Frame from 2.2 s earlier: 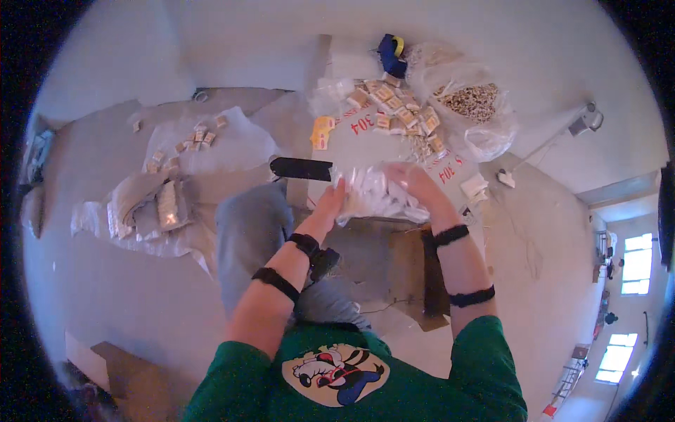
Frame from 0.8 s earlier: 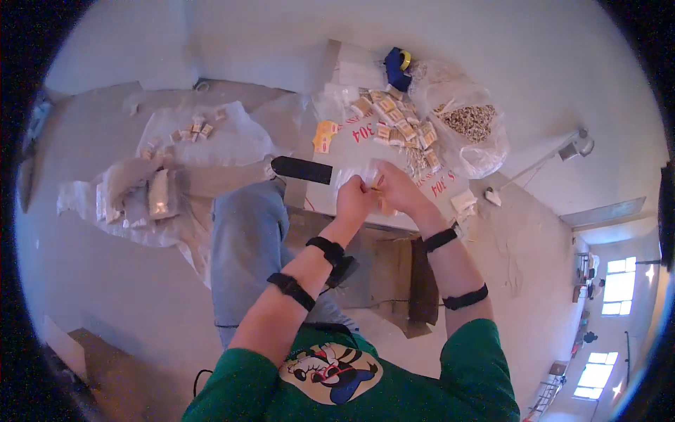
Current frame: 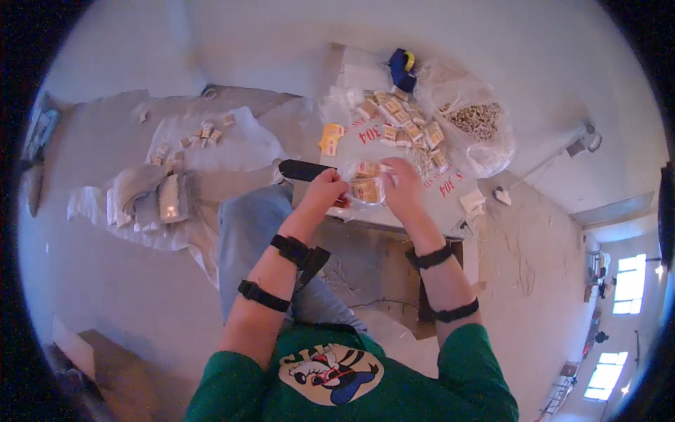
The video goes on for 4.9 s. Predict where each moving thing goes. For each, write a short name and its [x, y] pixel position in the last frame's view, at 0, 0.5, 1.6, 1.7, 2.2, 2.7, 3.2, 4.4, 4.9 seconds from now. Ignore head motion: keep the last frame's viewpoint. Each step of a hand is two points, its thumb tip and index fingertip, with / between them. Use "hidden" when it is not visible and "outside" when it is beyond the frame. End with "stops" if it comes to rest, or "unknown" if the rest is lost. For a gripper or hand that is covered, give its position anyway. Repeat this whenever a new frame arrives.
clear plastic bag of cotton swab packs: [364, 187] [369, 176] [365, 183] [363, 188] [363, 188] [366, 192] [367, 194] [375, 199] [365, 194]
left hand: [347, 184]/[340, 184] [356, 171]/[349, 168] [360, 195]/[367, 182] [360, 188]/[366, 178] [345, 193]/[345, 188] [364, 178]/[368, 174] [403, 204]/[407, 192] [371, 197]/[360, 172] [354, 176]/[347, 159]
right hand: [371, 186]/[375, 163] [393, 163]/[399, 157] [383, 168]/[388, 160] [381, 167]/[388, 160] [388, 165]/[397, 156] [377, 160]/[380, 159] [389, 172]/[398, 176] [400, 190]/[400, 192] [391, 189]/[392, 191]

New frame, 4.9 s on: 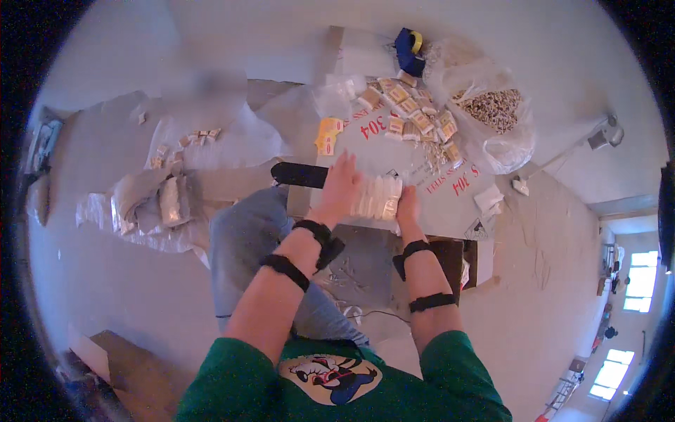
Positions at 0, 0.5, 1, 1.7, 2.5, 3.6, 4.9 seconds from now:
clear plastic bag of cotton swab packs: [373, 197] [378, 197] [377, 204] [370, 202] [363, 202] [364, 202] [352, 200]
left hand: [361, 178]/[353, 160] [340, 166]/[346, 173] [350, 169]/[346, 174] [333, 170]/[329, 165] [372, 210]/[372, 183] [378, 210]/[380, 186] [320, 225]/[331, 208]
right hand: [403, 191]/[404, 192] [409, 189]/[407, 195] [414, 182]/[402, 189] [412, 175]/[402, 176] [390, 183]/[392, 188] [397, 181]/[394, 187] [396, 182]/[395, 188]

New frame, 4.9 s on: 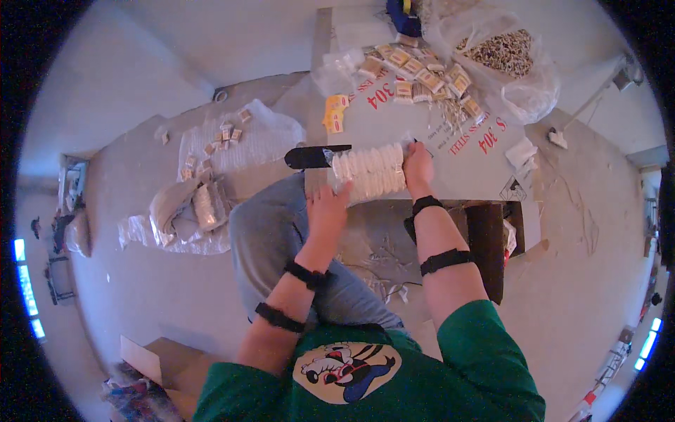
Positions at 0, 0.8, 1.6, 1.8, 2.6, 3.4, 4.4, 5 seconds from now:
clear plastic bag of cotton swab packs: [368, 173] [369, 171] [367, 169] [368, 169] [366, 171] [367, 169] [365, 155] [376, 141]
left hand: [337, 204]/[346, 185] [352, 181]/[359, 163] [363, 201]/[370, 185] [369, 178]/[376, 164] [375, 180]/[383, 164] [382, 188]/[389, 172] [362, 139]/[356, 140] [354, 134]/[347, 126]
right hand: [412, 146]/[413, 153] [410, 144]/[413, 150] [411, 145]/[414, 152] [411, 145]/[414, 152] [410, 146]/[412, 152] [410, 144]/[412, 151] [371, 124]/[372, 128] [398, 111]/[409, 96]

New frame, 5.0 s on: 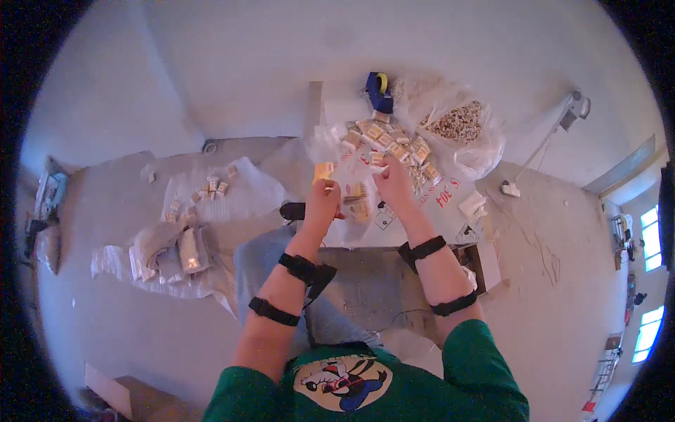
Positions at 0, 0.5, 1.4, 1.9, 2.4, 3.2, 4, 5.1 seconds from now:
clear plastic bag of cotton swab packs: [356, 198] [344, 212] [356, 218] [347, 219] [341, 226] [332, 231] [340, 224] [331, 213]
cotton swab pack with yellow label: [399, 152] [399, 152] [414, 153] [397, 163] [382, 198] [331, 225] hidden hidden
left hand: [341, 192]/[334, 186] [326, 211]/[316, 196] [337, 189]/[333, 187] [325, 197]/[321, 198] [314, 210]/[313, 212] [319, 212]/[316, 213] [310, 199]/[308, 203] [312, 223]/[288, 203]
right hand: [374, 176]/[382, 164] [363, 202]/[360, 177] [424, 158]/[420, 154] [407, 166]/[412, 162] [398, 203]/[400, 187] [342, 226]/[343, 215] [376, 170]/[377, 166] [383, 192]/[391, 171]

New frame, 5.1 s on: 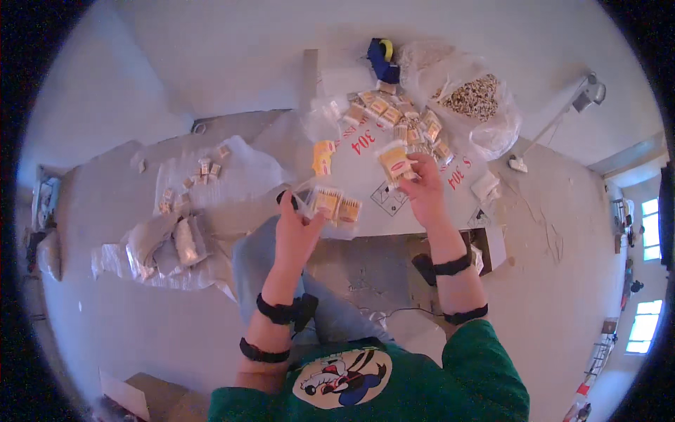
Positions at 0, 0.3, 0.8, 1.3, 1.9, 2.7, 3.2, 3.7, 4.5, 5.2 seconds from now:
clear plastic bag of cotton swab packs: [336, 207] [337, 209] [337, 213] [333, 216] [341, 216] [332, 213] [346, 209] [346, 216] stops
cotton swab pack with yellow label: [394, 161] [357, 210] [351, 212] [346, 213] hidden hidden hidden hidden hidden hidden
cotton swab pack with yellow label: hidden hidden hidden hidden hidden hidden [392, 121] [392, 121] [354, 135] [357, 135]
left hand: [315, 220]/[287, 198] [320, 225]/[291, 195] [329, 231]/[311, 195] [330, 234]/[328, 211] [345, 226]/[347, 207] [348, 228]/[351, 211] [328, 211]/[322, 188] [317, 215]/[309, 200] [318, 217]/[315, 205] [314, 222]/[303, 203]
right hand: [396, 183]/[405, 159] [374, 219]/[368, 205] [358, 228]/[355, 209] [355, 229]/[353, 223] [362, 207]/[368, 200] [368, 201]/[369, 198] [397, 148]/[397, 141] [390, 148]/[395, 138] [367, 146]/[364, 131] [407, 130]/[410, 119]

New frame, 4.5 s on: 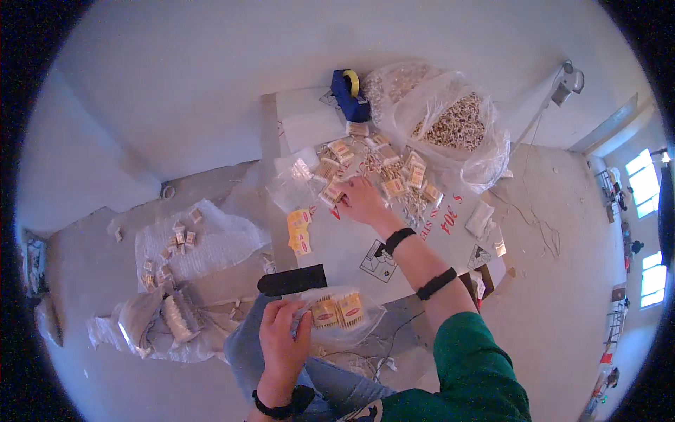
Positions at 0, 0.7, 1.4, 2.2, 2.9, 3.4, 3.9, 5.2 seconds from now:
clear plastic bag of cotton swab packs: [337, 313] [340, 314] [332, 308] [336, 307] [330, 312] [322, 309] [337, 306] [338, 307]
cotton swab pack with yellow label: [386, 156] [385, 167] [327, 304] [360, 269] [327, 313] [311, 303] hidden hidden
cotton swab pack with yellow label: hidden hidden [398, 199] [398, 199] [398, 199] [398, 199] [399, 192] [351, 300]
left hand: [308, 316]/[302, 305] [305, 323]/[288, 305] [312, 314]/[293, 292] [315, 322]/[298, 298] [311, 323]/[292, 300] [316, 322]/[300, 297] [314, 328]/[296, 301] [333, 316]/[328, 298]
right hand: [349, 200]/[344, 183] [392, 177]/[394, 163] [337, 306]/[326, 294] [379, 256]/[377, 245] [330, 299]/[328, 289] [324, 321]/[319, 310] [397, 200]/[397, 196] [358, 302]/[363, 273]

